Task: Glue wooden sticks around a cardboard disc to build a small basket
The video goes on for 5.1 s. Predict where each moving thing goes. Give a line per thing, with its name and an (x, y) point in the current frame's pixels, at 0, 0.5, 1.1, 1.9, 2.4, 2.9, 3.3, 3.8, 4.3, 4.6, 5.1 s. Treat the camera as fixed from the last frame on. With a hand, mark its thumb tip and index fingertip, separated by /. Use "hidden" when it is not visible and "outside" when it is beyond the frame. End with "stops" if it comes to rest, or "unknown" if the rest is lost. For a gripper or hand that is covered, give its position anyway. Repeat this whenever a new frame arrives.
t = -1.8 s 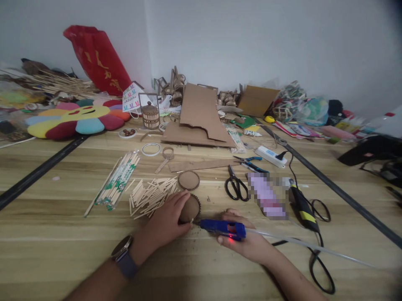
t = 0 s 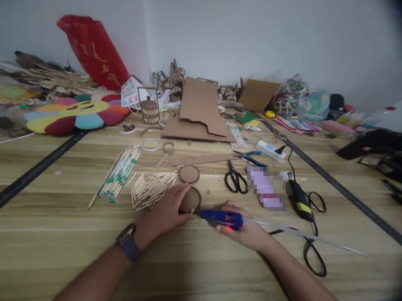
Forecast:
blue hot glue gun: (223, 218) (223, 218) (224, 218) (222, 219) (222, 218) (231, 183) stops
short wooden stick: hidden hidden hidden hidden hidden hidden hidden hidden hidden (171, 189) (211, 202)
left hand: (190, 213)/(192, 186) (189, 213)/(193, 186) (189, 213)/(193, 186) (189, 213)/(192, 186) (188, 213)/(192, 184) (173, 187)/(174, 183) (164, 194)/(163, 199) (158, 195)/(159, 201) (158, 202)/(159, 208) (165, 192)/(166, 196) (187, 199)/(193, 195)
right hand: (214, 226)/(221, 228) (214, 226)/(221, 227) (213, 224)/(220, 227) (213, 223)/(220, 228) (213, 223)/(221, 227) (229, 194)/(231, 192) (234, 194)/(232, 190) (228, 188)/(225, 188) (215, 194)/(213, 201) (212, 196)/(208, 195) (206, 202)/(208, 202)

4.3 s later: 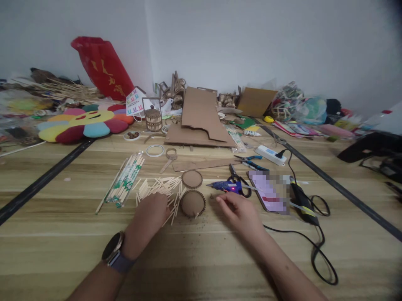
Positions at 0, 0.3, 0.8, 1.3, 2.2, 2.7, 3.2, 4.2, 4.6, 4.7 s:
short wooden stick: hidden (175, 194) (214, 205) (208, 215) (199, 214) stops
left hand: (162, 207)/(163, 213) (169, 197)/(170, 200) (192, 203)/(197, 199) (194, 215)/(196, 221) (193, 218)/(195, 190) (193, 217)/(197, 193) (190, 216)/(196, 196) (193, 216)/(198, 196) stops
right hand: (218, 198)/(216, 205) (215, 200)/(211, 199) (210, 206)/(211, 206) (205, 220)/(206, 218) (201, 213)/(198, 216) (200, 213)/(197, 215) (200, 213)/(196, 216) (200, 213)/(196, 214) (200, 213)/(195, 208) (200, 213)/(196, 211)

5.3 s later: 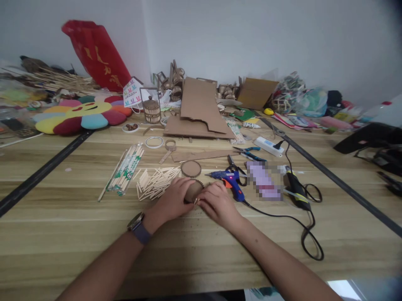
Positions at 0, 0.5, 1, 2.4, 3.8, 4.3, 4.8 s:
blue hot glue gun: (229, 176) (229, 177) (239, 169) (223, 202) stops
right hand: (198, 200)/(196, 201) (228, 181)/(235, 180) (231, 182)/(237, 183) (217, 208)/(217, 207) stops

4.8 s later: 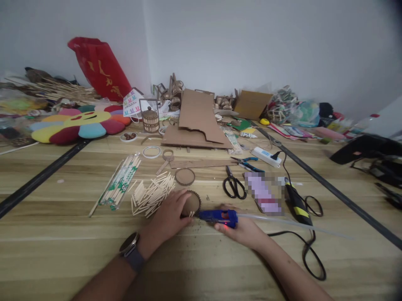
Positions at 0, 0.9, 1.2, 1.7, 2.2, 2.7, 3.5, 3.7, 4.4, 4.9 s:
blue hot glue gun: (220, 217) (217, 190) stops
short wooden stick: hidden hidden hidden (186, 197) (204, 206) (195, 214) stops
left hand: (188, 217)/(193, 196) (158, 189)/(157, 194) (156, 197)/(154, 202) (181, 199)/(184, 202) (194, 210)/(189, 201) (189, 220)/(191, 191) (189, 220)/(193, 194) stops
right hand: (213, 224)/(217, 222) (220, 194)/(223, 199) (223, 196)/(223, 197) (204, 201)/(198, 195) (205, 203)/(206, 206) (199, 214)/(194, 216) (197, 214)/(194, 216) (197, 214)/(194, 216) (196, 216)/(193, 208) (221, 199)/(224, 200)

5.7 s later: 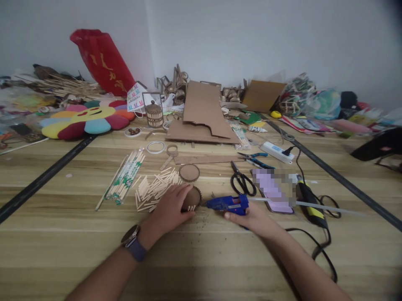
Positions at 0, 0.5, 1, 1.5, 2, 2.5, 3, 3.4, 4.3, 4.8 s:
blue hot glue gun: (230, 205) (224, 211) (222, 212) (222, 213) (222, 212) (232, 190) (224, 186) stops
left hand: (191, 211)/(194, 187) (191, 211)/(193, 187) (191, 211)/(193, 187) (191, 211)/(193, 187) (191, 211)/(194, 188) (193, 219)/(194, 186) (153, 189)/(155, 194) (152, 188)/(154, 195) (201, 212)/(205, 215) (189, 214)/(193, 185)
right hand: (222, 215)/(218, 210) (216, 220)/(211, 214) (215, 219)/(211, 217) (214, 219)/(210, 215) (215, 219)/(211, 217) (222, 196)/(224, 200) (230, 193)/(229, 187) (229, 192)/(228, 189) (204, 209)/(205, 210) (201, 208)/(200, 212)

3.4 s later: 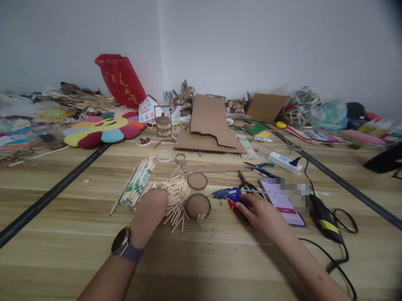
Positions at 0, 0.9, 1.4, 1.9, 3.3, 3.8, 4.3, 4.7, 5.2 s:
blue hot glue gun: (231, 195) (232, 196) (232, 196) (232, 196) (232, 196) (232, 196) (232, 196) (232, 195) (248, 194)
short wooden stick: hidden (216, 217) (207, 217) (206, 218) (204, 217) stops
left hand: (161, 195)/(163, 202) (211, 220)/(214, 224) (197, 223)/(201, 194) (198, 221)/(201, 195) (197, 220)/(204, 197) (197, 218)/(201, 192) (198, 218)/(203, 194) (197, 217)/(202, 194) (197, 222)/(201, 196)
right hand: (238, 202)/(236, 199) (214, 217)/(214, 219) (210, 217)/(209, 221) (209, 219)/(207, 221) (209, 217)/(204, 206) unknown

